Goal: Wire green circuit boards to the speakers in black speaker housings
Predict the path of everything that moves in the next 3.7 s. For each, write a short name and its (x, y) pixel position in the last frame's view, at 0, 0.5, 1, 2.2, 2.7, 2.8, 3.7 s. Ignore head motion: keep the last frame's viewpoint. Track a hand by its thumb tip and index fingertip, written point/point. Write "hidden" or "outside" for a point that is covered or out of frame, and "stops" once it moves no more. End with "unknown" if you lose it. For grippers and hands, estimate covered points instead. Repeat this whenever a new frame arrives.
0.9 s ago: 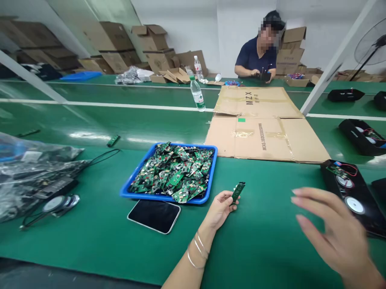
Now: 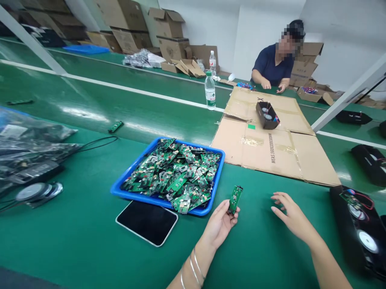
green circuit board: (235, 199) (239, 203) (239, 206) (210, 247) (208, 236) (208, 237) (224, 246)
black speaker housing with wires: (267, 115) (272, 120) (271, 141) (283, 229) (279, 232) stops
left hand: (231, 202)/(230, 205) (233, 209)/(234, 203) (233, 206)/(232, 210) (215, 224)/(216, 229) (206, 227)/(211, 213) (205, 232)/(210, 214) (223, 260)/(226, 234)
right hand: (274, 207)/(271, 201) (258, 139)/(259, 136) (256, 156)/(255, 154) (259, 242)/(261, 242) (223, 235)/(216, 233) (225, 236)/(219, 236) (230, 234)/(239, 250)

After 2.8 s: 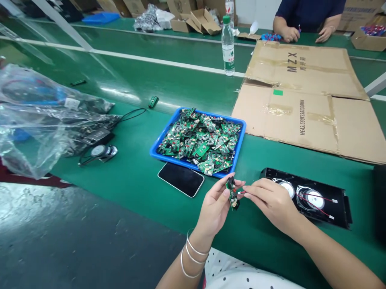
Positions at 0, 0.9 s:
green circuit board: (232, 193) (249, 202)
left hand: (230, 189)/(233, 175) (249, 212)/(253, 192)
right hand: (248, 194)/(242, 194) (255, 193)/(263, 207)

